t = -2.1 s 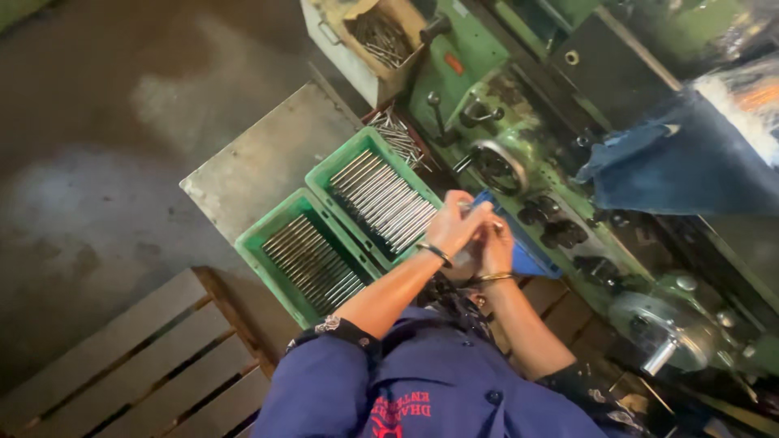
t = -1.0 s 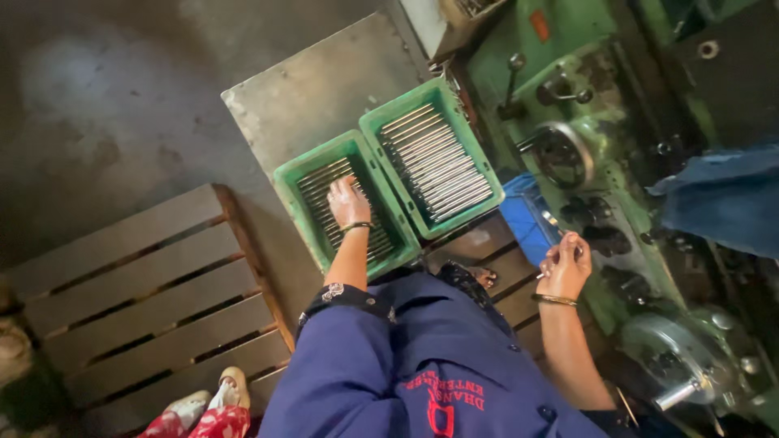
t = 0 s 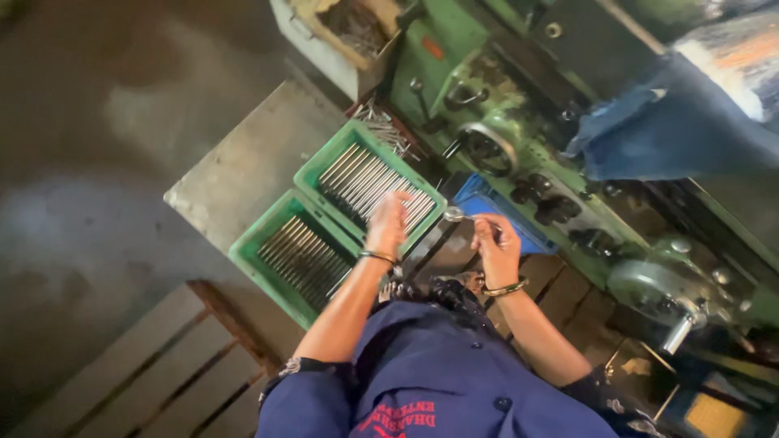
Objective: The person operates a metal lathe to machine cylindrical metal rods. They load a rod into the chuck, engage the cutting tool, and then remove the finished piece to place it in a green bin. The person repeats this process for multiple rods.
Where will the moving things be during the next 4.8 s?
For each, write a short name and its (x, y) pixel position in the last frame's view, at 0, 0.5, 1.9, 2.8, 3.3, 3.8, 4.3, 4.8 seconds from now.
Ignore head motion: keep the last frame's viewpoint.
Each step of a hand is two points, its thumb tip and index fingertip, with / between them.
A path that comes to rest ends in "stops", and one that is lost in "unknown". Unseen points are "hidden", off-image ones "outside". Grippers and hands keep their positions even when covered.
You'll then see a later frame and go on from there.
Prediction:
steel rod: (392, 219) (468, 223) (503, 249) (545, 239) (495, 246) (502, 238) (431, 220) (477, 183)
ring-shaped metal drive dog: (455, 214) (475, 214) (516, 254) (504, 265) (498, 271) (509, 281) (413, 197) (453, 159)
small metal hex key: hidden hidden (491, 319) (510, 320) (538, 318) (562, 315) (584, 313) (660, 295)
left hand: (392, 191)/(409, 195) (463, 198)/(482, 198) (541, 268)/(522, 249) (574, 320)/(571, 305) (540, 273)/(528, 274) (549, 279)/(535, 279) (424, 181)/(419, 183) (476, 175)/(470, 160)
right hand: (479, 222)/(476, 221) (492, 227)/(491, 222) (533, 273)/(517, 290) (516, 303)/(510, 318) (528, 281)/(511, 298) (526, 278)/(510, 307) (617, 304)/(594, 303) (688, 294)/(668, 282)

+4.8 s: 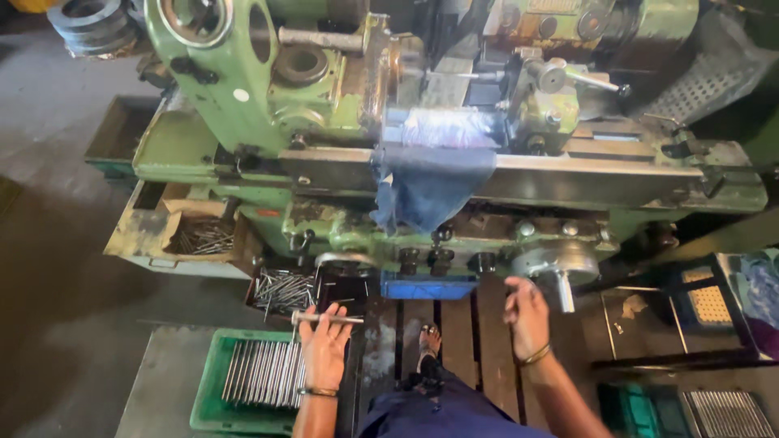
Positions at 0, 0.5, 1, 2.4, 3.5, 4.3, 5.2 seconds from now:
steel rod: (330, 319) (438, 113) (468, 72) (467, 74) (454, 73) (462, 79) (449, 78)
steel rod: (453, 75) (453, 75) (453, 75) (453, 75) (455, 91) (452, 97) (393, 108)
ring-shaped metal drive dog: (297, 318) (416, 89) (445, 62) (446, 65) (436, 67) (431, 73) (431, 73)
ring-shaped metal drive dog: hidden (430, 73) (430, 73) (430, 73) hidden (430, 89) (387, 72)
small metal hex key: (514, 298) (618, 104) hidden hidden hidden hidden hidden
tailstock lever with black knob: (593, 82) (593, 82) (580, 69) (583, 75) (579, 76) (581, 67) (594, 76)
left hand: (322, 316)/(314, 306) (442, 94)/(437, 89) (464, 44)/(469, 48) (463, 45)/(463, 58) (447, 40)/(447, 49) (446, 51)/(445, 60) (418, 63)/(395, 41)
right hand: (526, 285)/(511, 283) (618, 101)/(616, 95) (605, 61)/(608, 64) (604, 70)/(607, 72) (602, 73)/(607, 79) (609, 65)/(608, 58) (609, 215)/(610, 218)

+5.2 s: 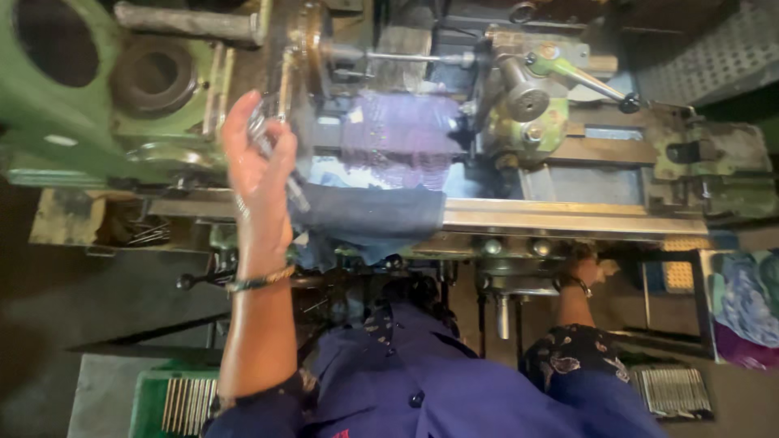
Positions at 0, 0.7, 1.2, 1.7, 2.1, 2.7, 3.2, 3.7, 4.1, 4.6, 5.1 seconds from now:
steel rod: (282, 170) (203, 351) outside outside outside (185, 437) hidden hidden hidden hidden hidden
ring-shaped metal drive dog: (259, 127) (203, 344) outside outside outside (299, 401) (302, 398) (284, 412) outside outside outside
small metal hex key: hidden hidden (237, 407) outside outside outside (343, 434) outside hidden hidden hidden
left hand: (292, 139)/(251, 95) (220, 340)/(204, 329) (216, 434)/outside outside outside outside/(183, 421) outside outside outside outside outside
right hand: (584, 252)/(585, 253) (346, 305)/(347, 297) (237, 396)/(243, 419) outside outside (322, 397)/(321, 395) (324, 391)/(325, 393) (306, 403)/(308, 401) outside outside outside

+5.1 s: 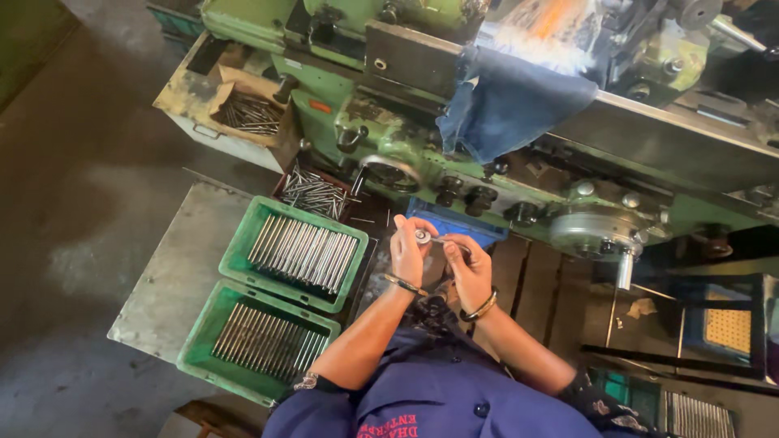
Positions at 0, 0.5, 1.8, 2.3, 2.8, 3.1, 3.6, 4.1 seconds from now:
steel rod: (420, 238) (389, 233) (389, 271) (404, 269) (398, 260) (399, 252) (399, 230) (462, 126)
ring-shaped metal drive dog: (422, 236) hidden (360, 255) (370, 257) (365, 250) (365, 241) (365, 219) (435, 103)
small metal hex key: hidden hidden (482, 281) (511, 276) (520, 266) (523, 259) (523, 227) (618, 143)
left hand: (403, 217)/(431, 236) (454, 277)/(428, 270) (365, 250)/(374, 251) (393, 261)/(388, 256) (390, 253)/(384, 247) (391, 245)/(384, 239) (389, 224)/(384, 217) (458, 117)/(455, 109)
right hand: (450, 244)/(443, 242) (439, 276)/(435, 295) (489, 278)/(472, 285) (510, 280)/(496, 280) (519, 272)/(504, 271) (521, 263)/(505, 264) (522, 232)/(508, 234) (613, 145)/(601, 143)

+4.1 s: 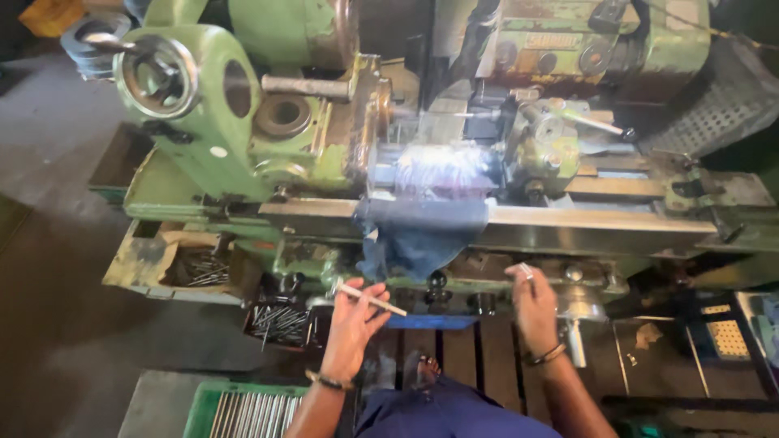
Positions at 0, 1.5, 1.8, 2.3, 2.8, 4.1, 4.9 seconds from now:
steel rod: (444, 114) (444, 114) (444, 114) (444, 114) (459, 119) (450, 125) (482, 105)
steel rod: (371, 299) (465, 102) (467, 101) (467, 99) (462, 91) (458, 102) (450, 109)
ring-shaped metal drive dog: hidden (439, 89) (439, 89) (439, 89) (443, 90) (437, 93) (473, 38)
ring-shaped metal drive dog: (338, 286) (439, 110) (439, 110) (438, 108) (435, 100) (425, 112) (425, 112)
tailstock lever with black knob: (594, 123) (581, 108) (582, 108) (582, 106) (581, 104) (578, 109) (588, 105)
left hand: (363, 295)/(362, 281) (460, 87)/(462, 99) (457, 86)/(457, 96) (456, 84)/(456, 95) (452, 77)/(453, 86) (441, 89)/(440, 93) (479, 71)/(481, 67)
right hand: (522, 275)/(511, 272) (607, 113)/(612, 115) (606, 113)/(612, 116) (605, 111)/(612, 112) (605, 110)/(611, 114) (601, 124)/(607, 137) (759, 238)/(733, 237)

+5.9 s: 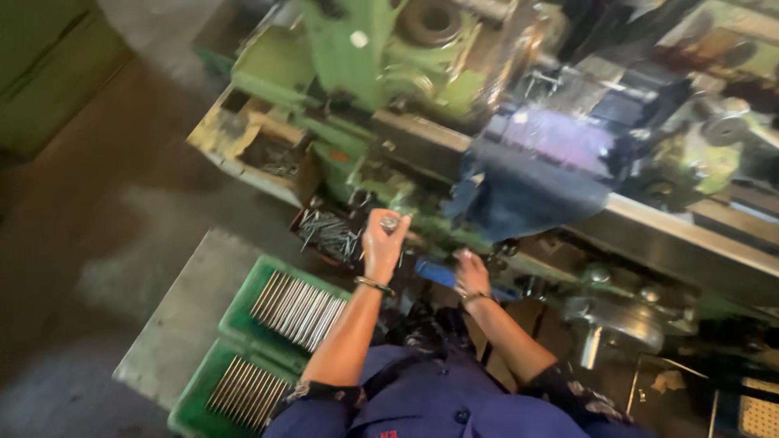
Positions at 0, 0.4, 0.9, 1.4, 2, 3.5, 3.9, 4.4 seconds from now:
steel rod: (387, 229) (350, 291) (310, 325) (313, 347) (322, 342) hidden hidden hidden
ring-shaped metal drive dog: (388, 223) (352, 284) (310, 318) (317, 338) (320, 337) (401, 333) (395, 337) (388, 344)
small metal hex key: hidden hidden (332, 317) (335, 339) (356, 347) (422, 383) (420, 386) (414, 394)
left hand: (407, 217)/(395, 216) (368, 280)/(355, 280) (321, 306)/(315, 315) (324, 328)/(312, 337) (331, 319)/(327, 324) (252, 403)/(250, 389) (270, 405)/(269, 394) (262, 400)/(264, 390)
right hand: (468, 243)/(459, 248) (384, 267)/(375, 284) (344, 310)/(333, 321) (336, 332)/(332, 350) (335, 336)/(340, 333) (419, 336)/(420, 338) (415, 340)/(416, 343) (408, 348)/(408, 349)

